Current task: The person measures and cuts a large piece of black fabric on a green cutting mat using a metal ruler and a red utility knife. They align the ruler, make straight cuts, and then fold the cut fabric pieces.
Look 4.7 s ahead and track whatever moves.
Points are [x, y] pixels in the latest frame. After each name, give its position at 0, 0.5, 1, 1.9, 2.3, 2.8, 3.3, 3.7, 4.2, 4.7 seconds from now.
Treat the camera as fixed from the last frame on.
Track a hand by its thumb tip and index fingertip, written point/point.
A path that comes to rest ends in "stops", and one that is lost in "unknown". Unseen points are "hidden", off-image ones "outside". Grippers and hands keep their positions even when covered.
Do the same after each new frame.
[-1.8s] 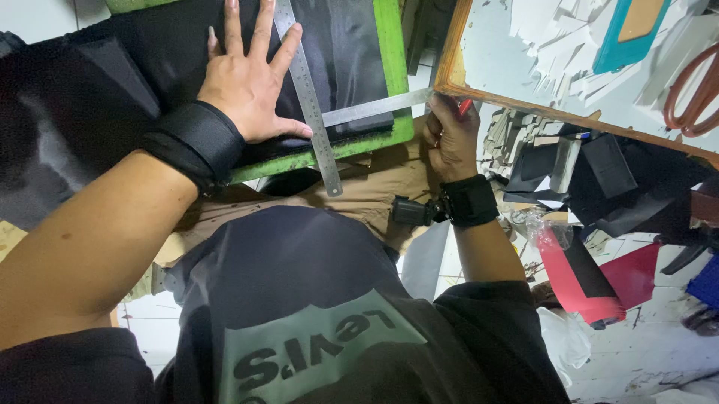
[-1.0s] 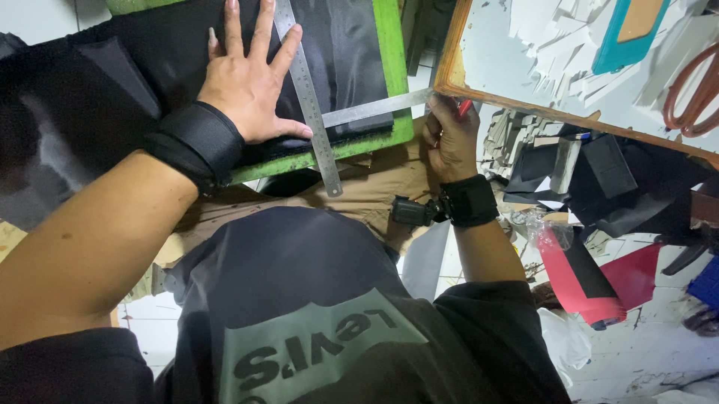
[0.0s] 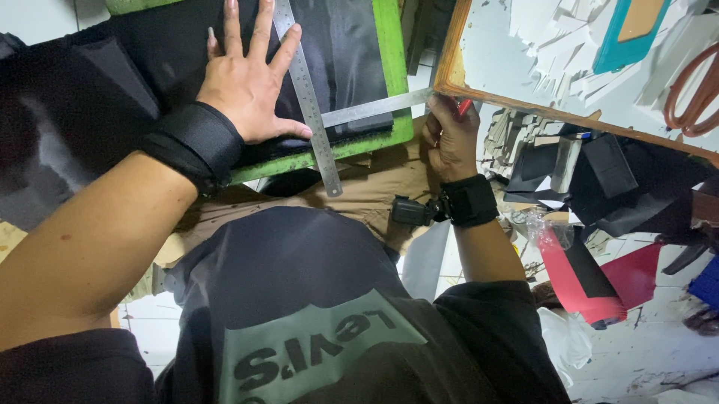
long steel ruler: [307, 92] [306, 92] [306, 92] [307, 91] [302, 90] [296, 84] [296, 82] [296, 83] [304, 70] [298, 77]
short steel ruler: [377, 107] [377, 106] [377, 107] [378, 106] [381, 109] [385, 149] [357, 84] [356, 60] [349, 33] [349, 33]
red utility knife: [464, 108] [464, 108] [464, 107] [463, 108] [463, 110] [444, 170] [423, 127] [406, 123] outside outside
brown-handled scissors: [697, 84] [697, 84] [697, 84] [697, 84] [697, 84] [697, 84] [697, 84] [697, 84] outside [717, 55]
left hand: [306, 136]/[295, 27] [306, 136]/[295, 25] [307, 136]/[294, 25] [307, 136]/[294, 25] [306, 136]/[292, 28] [304, 141]/[274, 26] [301, 142]/[274, 21] [302, 145]/[275, 20] [312, 132]/[286, 4] [305, 134]/[278, 11]
right hand: [432, 102]/[440, 96] [432, 101]/[439, 97] [432, 102]/[440, 96] [431, 101]/[438, 95] [432, 111]/[437, 99] [415, 197]/[419, 179] [383, 152]/[392, 135] [380, 131]/[395, 128] [674, 106]/[717, 104] [681, 98]/[709, 91]

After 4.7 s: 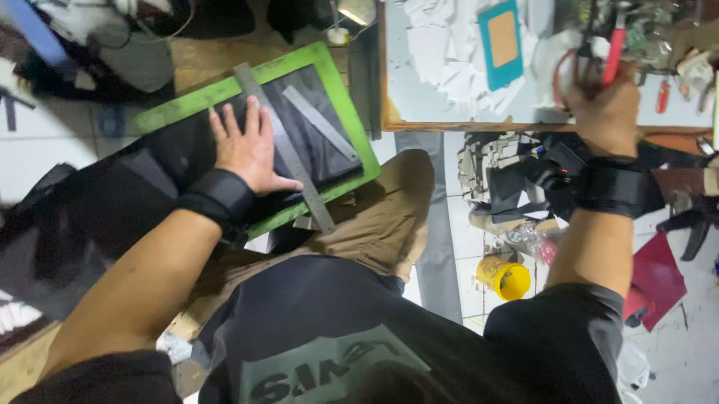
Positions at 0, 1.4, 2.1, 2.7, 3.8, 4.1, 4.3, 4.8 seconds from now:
long steel ruler: [284, 147] [292, 147] [291, 138] [297, 139] [295, 138] [293, 138] [293, 139] [299, 143]
red utility knife: [613, 54] [333, 132] [296, 109] [286, 98] [342, 186] [297, 104] [288, 92] [311, 143]
brown-handled scissors: [584, 56] [317, 114] [304, 103] stops
left hand: [298, 188]/[261, 106] [304, 189]/[266, 106] [304, 184]/[270, 103] [302, 178]/[272, 122] [306, 178]/[266, 92] [307, 183]/[270, 100] [306, 185]/[272, 102] [309, 180]/[270, 97]
right hand: [574, 90]/[589, 80] [340, 150]/[347, 131] [311, 138]/[302, 98] [303, 127]/[292, 85] [368, 214]/[348, 174] [315, 137]/[301, 92] [304, 122]/[293, 80] [331, 178]/[313, 138]

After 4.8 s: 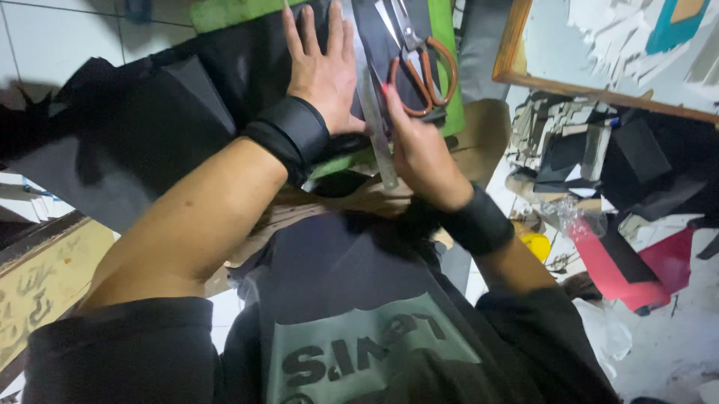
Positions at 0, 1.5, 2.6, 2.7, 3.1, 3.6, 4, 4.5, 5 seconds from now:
red utility knife: [384, 91] [387, 102] [363, 12] [364, 9] [396, 127] [416, 100] outside [389, 65] [638, 35]
left hand: [366, 132]/[342, 17] [364, 130]/[342, 15] [365, 138]/[343, 25] [333, 91]/[346, 25] [365, 128]/[343, 11] [366, 130]/[341, 13] [364, 129]/[343, 15] [367, 129]/[347, 11] [376, 128]/[354, 8]
right hand: [397, 137]/[390, 85] [402, 145]/[391, 93] [377, 61]/[367, 0] [380, 55]/outside [412, 168]/[403, 121] [428, 142]/[428, 84] [379, 44]/outside [407, 107]/[393, 53] [618, 79]/[666, 27]

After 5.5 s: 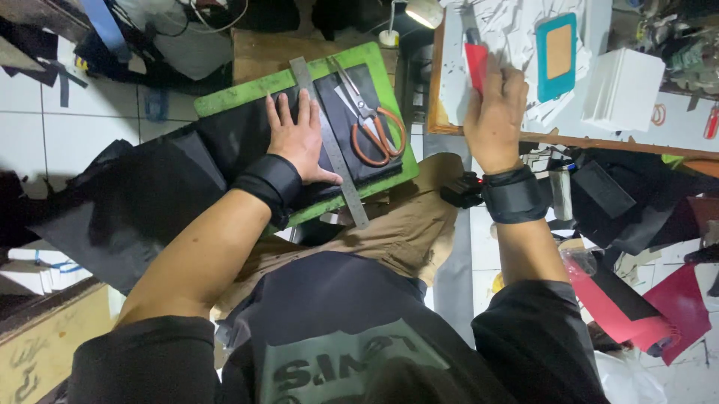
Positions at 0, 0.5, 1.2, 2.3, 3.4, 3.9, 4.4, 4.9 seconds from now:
short steel ruler: [359, 119] [359, 119] [359, 119] [392, 146] hidden hidden hidden hidden
brown-handled scissors: [368, 117] [368, 117] [368, 114] [407, 161] [573, 78] stops
right hand: [475, 92]/[492, 54] [465, 103]/[474, 77] [384, 140]/[384, 113] [415, 183]/[424, 147] [561, 100]/[573, 87] [410, 166]/[415, 148] [381, 144]/[399, 119] [374, 142]/[378, 121]

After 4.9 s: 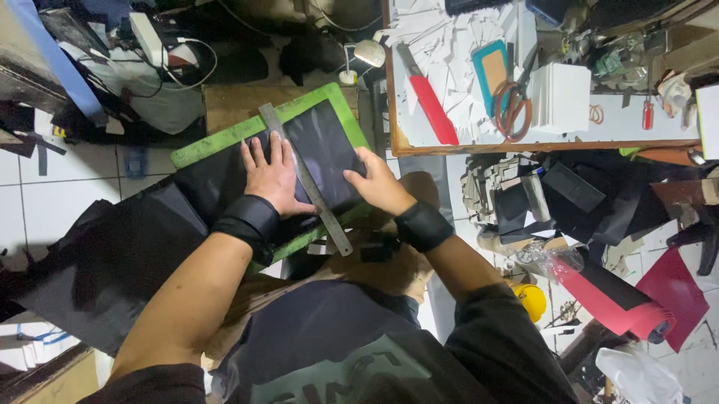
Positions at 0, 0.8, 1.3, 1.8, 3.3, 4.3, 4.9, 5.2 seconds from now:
long steel ruler: [306, 178] [307, 177] [308, 180] [308, 179] [308, 174] [307, 173] [303, 169] [263, 183]
large black fabric: [163, 236] [163, 236] [163, 236] [163, 236] [174, 228] [198, 216] [198, 216] [203, 213]
folded black fabric piece: [330, 155] [530, 20] outside outside [461, 10] stops
left hand: [314, 213]/[281, 139] [318, 212]/[284, 139] [319, 212]/[284, 139] [318, 212]/[284, 140] [283, 209]/[253, 156] [258, 225]/[235, 164] stops
right hand: [344, 174]/[345, 154] [540, 27]/outside outside outside [330, 197]/[305, 173] [332, 194]/[304, 173] [337, 233]/[330, 191] [306, 245]/[298, 204]

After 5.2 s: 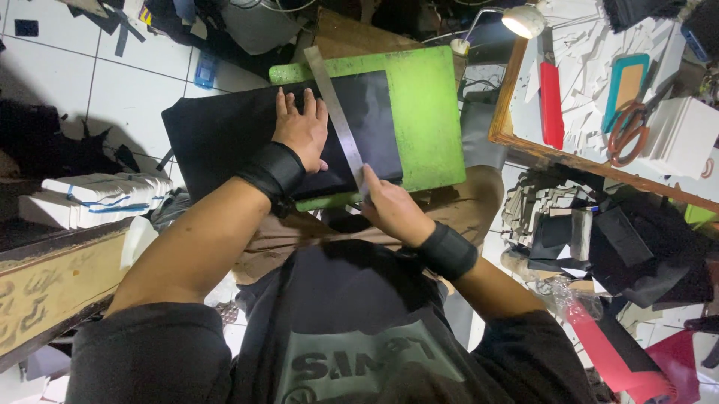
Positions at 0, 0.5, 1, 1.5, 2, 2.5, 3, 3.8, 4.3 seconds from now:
large black fabric: [279, 140] [285, 130] [293, 130] stops
left hand: [322, 168]/[316, 98] [323, 169]/[318, 95] [321, 166]/[320, 84] [328, 172]/[319, 77] [334, 171]/[320, 78] [334, 170]/[322, 79] [333, 171]/[320, 79] [336, 171]/[324, 75] [337, 170]/[325, 75]
right hand: [361, 206]/[369, 163] [369, 194]/[372, 160] [625, 161]/[639, 156] [583, 149]/[595, 140] [609, 169]/[628, 170] [613, 169]/[621, 160] [613, 160]/[619, 164] [650, 166]/[650, 170] [651, 195]/[640, 195]

